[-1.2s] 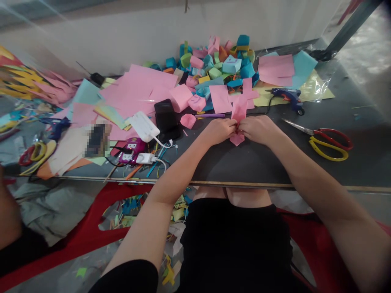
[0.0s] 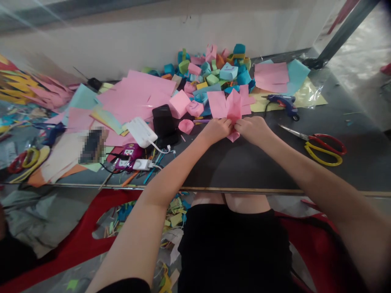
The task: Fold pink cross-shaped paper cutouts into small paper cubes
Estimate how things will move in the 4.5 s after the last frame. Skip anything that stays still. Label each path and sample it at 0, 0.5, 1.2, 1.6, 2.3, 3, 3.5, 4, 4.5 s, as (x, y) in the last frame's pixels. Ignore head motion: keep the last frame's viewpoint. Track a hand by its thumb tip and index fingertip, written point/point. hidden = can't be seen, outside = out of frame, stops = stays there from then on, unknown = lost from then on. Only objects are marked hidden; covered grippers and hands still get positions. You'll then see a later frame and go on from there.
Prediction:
pink paper cutout, partly folded: (233, 114) (238, 116) (241, 127) (239, 128) (238, 128) (239, 127) (238, 128) (238, 126) (240, 124)
left hand: (229, 125)/(227, 128) (230, 132)/(229, 135) (230, 143)/(233, 142) (226, 146)/(232, 142) (225, 145)/(233, 138) (226, 145)/(233, 139) (225, 145)/(231, 141) (229, 144)/(234, 138) (230, 144)/(234, 142)
right hand: (239, 125)/(239, 131) (242, 131)/(239, 137) (244, 142)/(238, 139) (241, 143)/(238, 138) (243, 145)/(238, 139) stops

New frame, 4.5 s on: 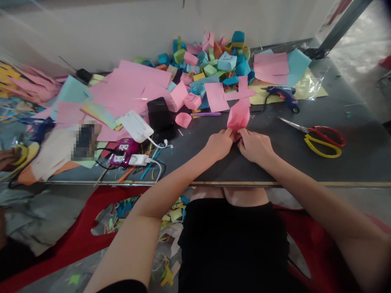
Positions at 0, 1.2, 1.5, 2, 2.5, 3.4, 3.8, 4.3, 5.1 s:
left hand: (229, 138)/(233, 136) (232, 138)/(230, 136) (231, 135)/(228, 137) (232, 138)/(229, 136) (233, 141)/(230, 135) (234, 141)/(229, 138) (233, 141)/(229, 138) (234, 129)/(229, 127) (227, 116)/(226, 117)
right hand: (242, 140)/(239, 135) (241, 140)/(240, 133) (239, 137)/(238, 133) (237, 139)/(238, 135) (239, 136)/(239, 137) (240, 141)/(238, 133) (239, 138)/(238, 134) (242, 132)/(238, 123) (236, 126)/(232, 121)

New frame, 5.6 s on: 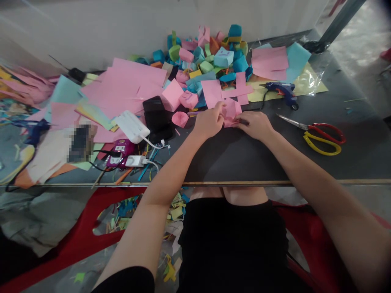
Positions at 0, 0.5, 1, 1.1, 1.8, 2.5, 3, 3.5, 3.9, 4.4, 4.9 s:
left hand: (218, 115)/(225, 107) (225, 127)/(222, 121) (224, 128)/(223, 125) (225, 129)/(225, 126) (226, 130)/(225, 125) (227, 132)/(226, 127) (231, 125)/(225, 121) (235, 125)/(230, 129) (233, 125)/(229, 128) stops

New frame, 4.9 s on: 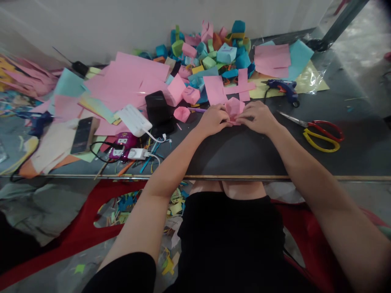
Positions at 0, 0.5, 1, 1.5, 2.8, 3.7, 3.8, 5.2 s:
pink paper cutout, partly folded: (235, 111) (235, 111) (235, 110) (235, 110) (234, 111) (241, 120) (240, 122) (235, 128)
left hand: (231, 123)/(229, 124) (230, 124)/(232, 124) (233, 122)/(232, 124) (232, 120)/(232, 121) (232, 119)/(235, 120) (222, 118)/(225, 121) (223, 117)/(226, 119) (224, 114)/(230, 108)
right hand: (236, 116)/(233, 119) (241, 117)/(231, 115) (234, 121)/(234, 124) (235, 119)/(233, 123) (237, 115)/(236, 121) (252, 95)/(245, 104) (245, 106)/(242, 110) (235, 117)/(236, 117)

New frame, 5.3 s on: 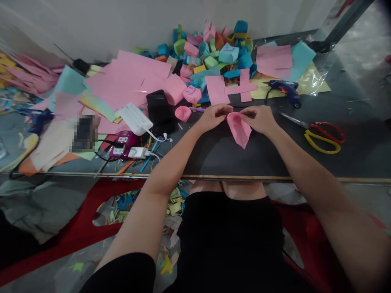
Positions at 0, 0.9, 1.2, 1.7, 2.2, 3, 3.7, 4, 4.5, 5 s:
pink paper cutout, partly folded: (239, 129) (242, 126) (243, 128) (228, 134) (229, 138) (239, 131) (236, 131) (238, 131) (240, 131) (233, 131)
left hand: (228, 116)/(232, 109) (236, 113)/(236, 111) (236, 116)/(236, 111) (235, 113)/(235, 113) (235, 109)/(236, 110) (236, 113)/(235, 111) stops
right hand: (237, 116)/(237, 117) (238, 112)/(243, 115) (239, 113)/(243, 115) (236, 119)/(237, 120) (231, 123)/(229, 122) (235, 111)/(235, 115) (236, 114)/(234, 117) (237, 112)/(236, 113) (238, 112)/(236, 113) (235, 114)/(238, 117)

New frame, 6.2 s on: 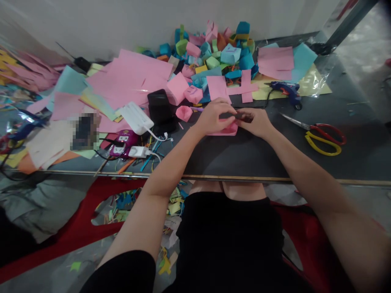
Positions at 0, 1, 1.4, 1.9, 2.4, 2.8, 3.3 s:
pink paper cutout, partly folded: (227, 128) (238, 99) (243, 96) (244, 97) (240, 100) (237, 99) (237, 99)
left hand: (234, 120)/(235, 116) (237, 112)/(236, 104) (237, 111)/(240, 105) (237, 110)/(240, 107) (236, 111)/(239, 110) (236, 112)/(237, 114) (237, 110)/(236, 107)
right hand: (231, 122)/(231, 115) (237, 111)/(238, 111) stops

